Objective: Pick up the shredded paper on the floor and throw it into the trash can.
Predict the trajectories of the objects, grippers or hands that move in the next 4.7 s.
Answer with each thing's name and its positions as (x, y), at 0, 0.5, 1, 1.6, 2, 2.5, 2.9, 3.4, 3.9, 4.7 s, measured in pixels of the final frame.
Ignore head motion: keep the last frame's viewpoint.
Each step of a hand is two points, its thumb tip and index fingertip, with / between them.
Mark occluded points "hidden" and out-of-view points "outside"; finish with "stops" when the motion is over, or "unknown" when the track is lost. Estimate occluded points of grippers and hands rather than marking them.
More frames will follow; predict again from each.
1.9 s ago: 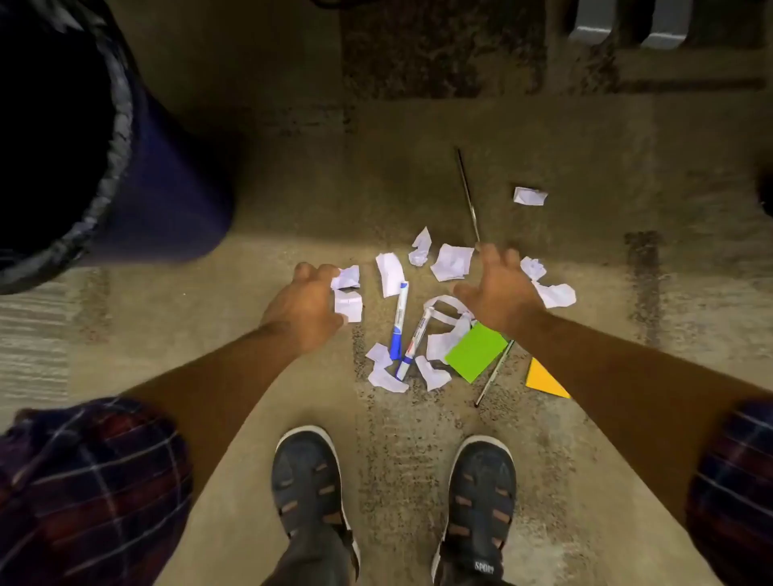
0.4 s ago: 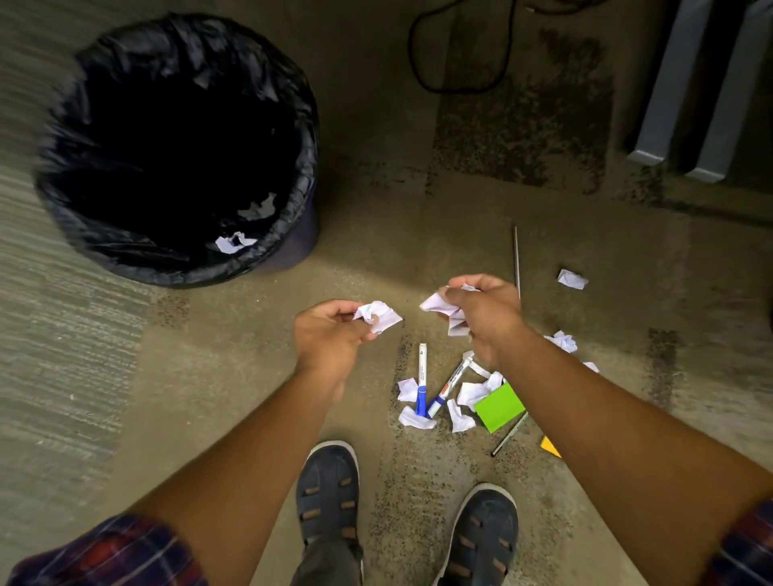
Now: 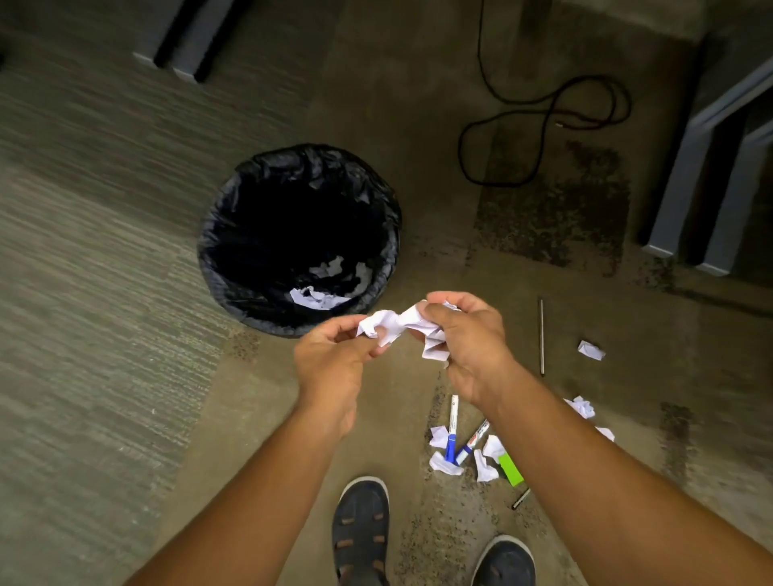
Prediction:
white paper scraps: (379, 325) (273, 274) hidden hidden hidden hidden hidden hidden hidden hidden
white paper scraps: (428, 329) (328, 278) hidden hidden hidden hidden hidden hidden hidden hidden
white paper scraps: (442, 451) (442, 451) (442, 451) (442, 451) (442, 451) (442, 451) (438, 443) (432, 414) (411, 344) (285, 256)
white paper scraps: (505, 421) (505, 421) (505, 421) (505, 421) (505, 421) (505, 421) (495, 431) (548, 413) (485, 331) (303, 263)
left hand: (380, 331)/(371, 320) (280, 287)/(268, 272) (296, 282)/(288, 268) (435, 383)/(432, 371) (462, 472)/(447, 432) (451, 469)/(446, 447) (437, 455)/(436, 449) (442, 420)/(436, 422) (414, 345)/(405, 341) (254, 256)/(258, 253)
right hand: (415, 307)/(421, 300) (333, 248)/(343, 250) (415, 256)/(414, 255) (534, 393)/(540, 382) (496, 453)/(519, 405) (482, 478)/(495, 434) (504, 455)/(494, 436) (541, 422)/(553, 412) (480, 346)/(485, 328) (304, 249)/(313, 230)

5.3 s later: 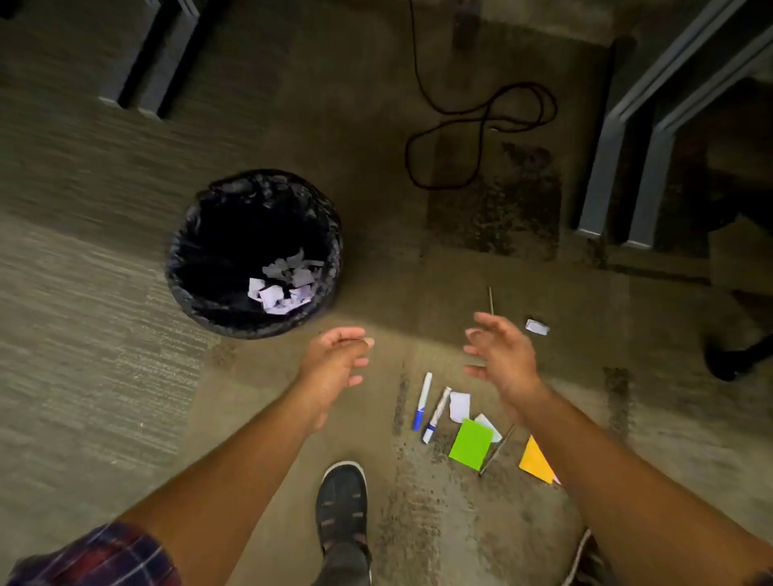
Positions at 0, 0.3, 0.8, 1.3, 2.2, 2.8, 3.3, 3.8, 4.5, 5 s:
white paper scraps: (459, 406) (459, 406) (459, 406) (469, 407) (498, 429) (478, 384) (363, 333) (245, 291) hidden hidden
crumpled white paper scraps: (537, 392) (537, 392) (537, 392) (516, 399) (550, 406) (545, 380) (418, 323) (285, 268) hidden hidden
left hand: (370, 344)/(368, 336) (460, 419)/(456, 406) (466, 411)/(471, 395) (469, 409)/(472, 407) (501, 426)/(493, 424) (476, 381)/(476, 384) (350, 331)/(347, 331) (229, 282)/(237, 282) (262, 275)/(271, 273) (456, 332)/(459, 328)
right hand: (470, 336)/(472, 319) (565, 397)/(566, 376) (528, 411)/(542, 371) (530, 406)/(521, 398) (553, 407)/(551, 406) (541, 383)/(551, 382) (408, 325)/(418, 323) (288, 268)/(292, 258) (397, 294)/(397, 283) (589, 408)/(588, 393)

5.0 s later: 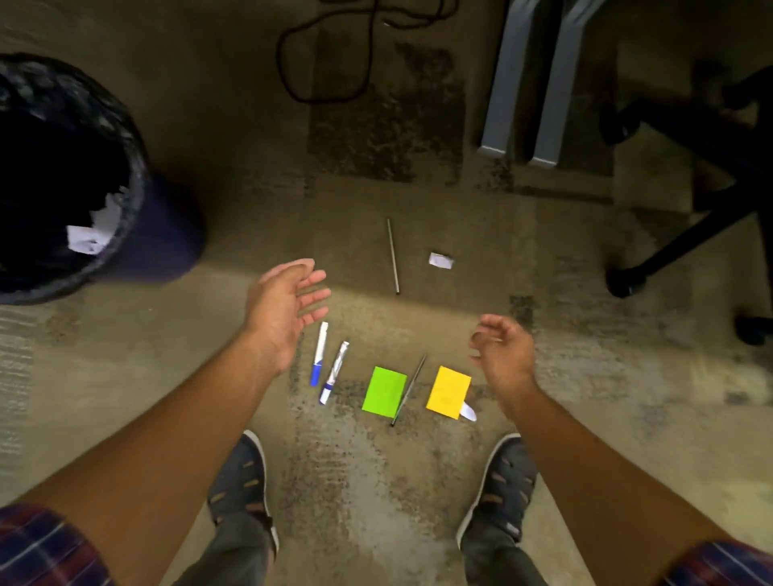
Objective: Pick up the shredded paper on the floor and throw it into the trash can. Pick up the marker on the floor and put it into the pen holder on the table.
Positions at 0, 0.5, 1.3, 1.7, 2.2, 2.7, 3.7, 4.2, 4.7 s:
small folded paper scrap: (441, 261) (441, 261) (429, 298) (399, 339) (305, 340) (94, 306) hidden hidden hidden
narrow white paper scrap: (467, 412) (467, 412) (472, 407) (484, 391) (367, 342) (141, 294) hidden hidden hidden
left hand: (310, 268)/(314, 264) (431, 297)/(431, 284) (421, 302)/(419, 305) (395, 342)/(396, 335) (302, 344)/(305, 341) (80, 301)/(80, 296) (125, 288)/(130, 273) (283, 357)/(286, 342) (326, 347)/(313, 345)
right hand: (476, 341)/(475, 324) (471, 408)/(481, 402) (474, 406)/(480, 418) (484, 394)/(487, 399) (370, 355)/(375, 355) (140, 307)/(142, 297) (270, 278)/(271, 262) (369, 369)/(368, 355) (333, 352)/(349, 356)

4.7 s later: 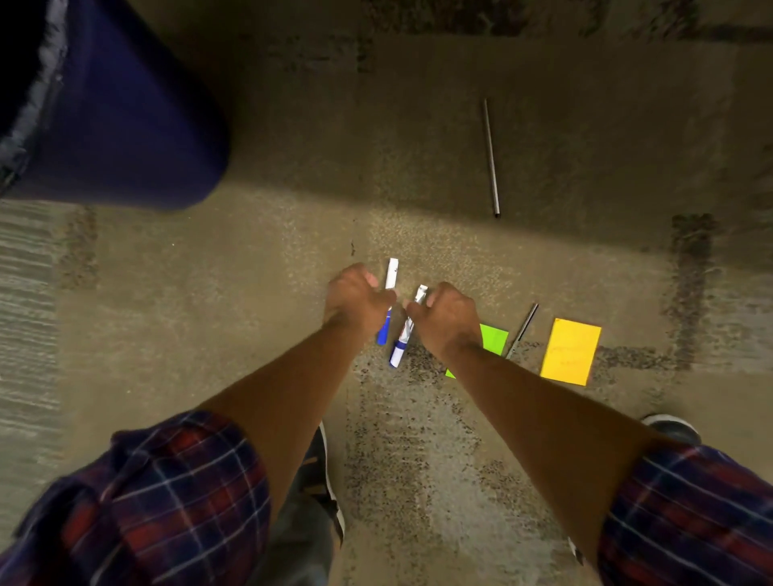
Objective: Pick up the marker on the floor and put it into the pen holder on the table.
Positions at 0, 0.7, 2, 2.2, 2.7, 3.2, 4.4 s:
white marker with blue cap: (388, 301) (363, 313) hidden hidden hidden hidden hidden
white marker with blue band: (408, 326) (444, 316) hidden hidden hidden hidden hidden
left hand: (396, 293)/(379, 289) (370, 307)/(359, 270) unknown
right hand: (407, 299)/(428, 305) (442, 291)/(444, 288) unknown

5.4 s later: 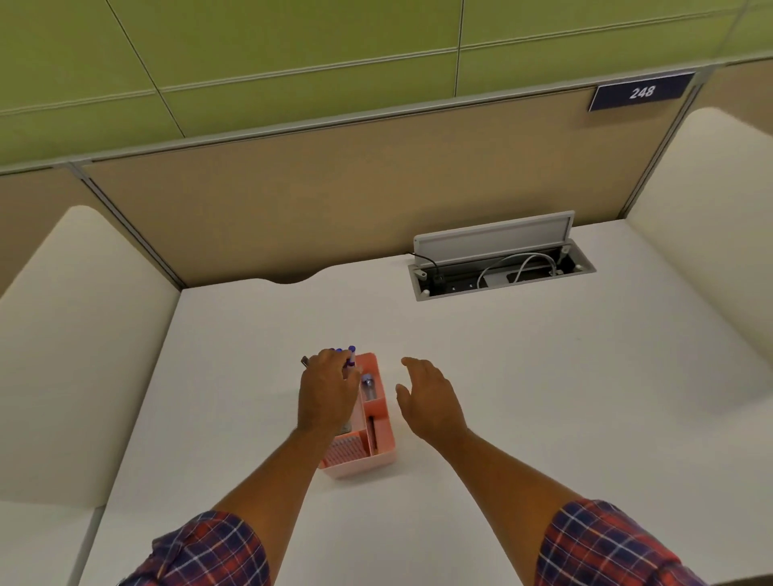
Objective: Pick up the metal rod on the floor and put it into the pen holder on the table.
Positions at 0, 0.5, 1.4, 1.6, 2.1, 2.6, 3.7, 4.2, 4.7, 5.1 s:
left hand: (358, 368)/(351, 362) (487, 444)/(445, 408) outside outside outside outside outside outside outside outside
right hand: (402, 385)/(408, 361) (514, 436)/(519, 390) outside outside outside outside outside outside outside outside

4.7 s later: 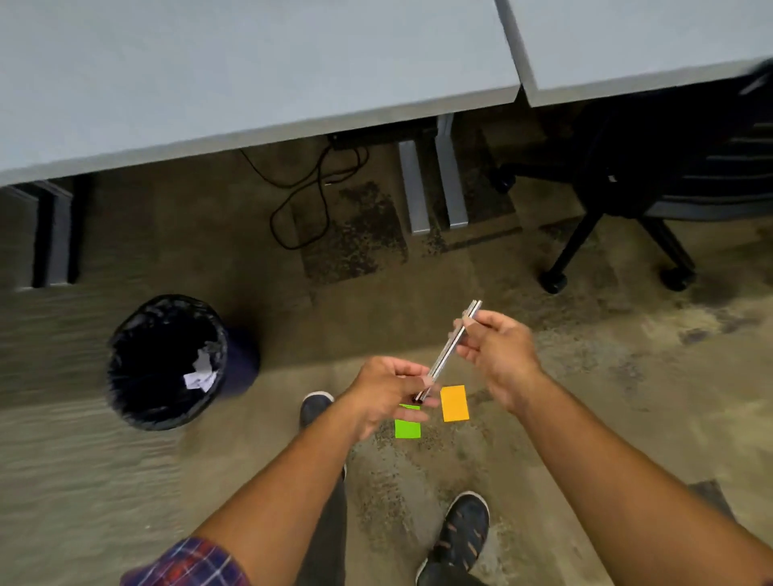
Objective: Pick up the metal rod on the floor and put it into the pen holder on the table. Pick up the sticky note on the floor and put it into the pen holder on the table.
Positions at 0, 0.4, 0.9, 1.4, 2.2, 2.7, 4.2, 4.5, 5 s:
thin metal rod: (444, 350) (380, 344) (50, 250) outside outside outside outside stops
thin metal rod: (451, 350) (385, 345) (44, 246) outside outside outside outside stops
left hand: (431, 383)/(429, 378) (370, 388)/(370, 382) (36, 307)/(62, 300) outside outside outside outside outside (181, 297)/(130, 222)
right hand: (464, 322)/(460, 318) (396, 300)/(394, 296) (31, 187)/(35, 183) outside outside outside outside outside (335, 267)/(391, 188)

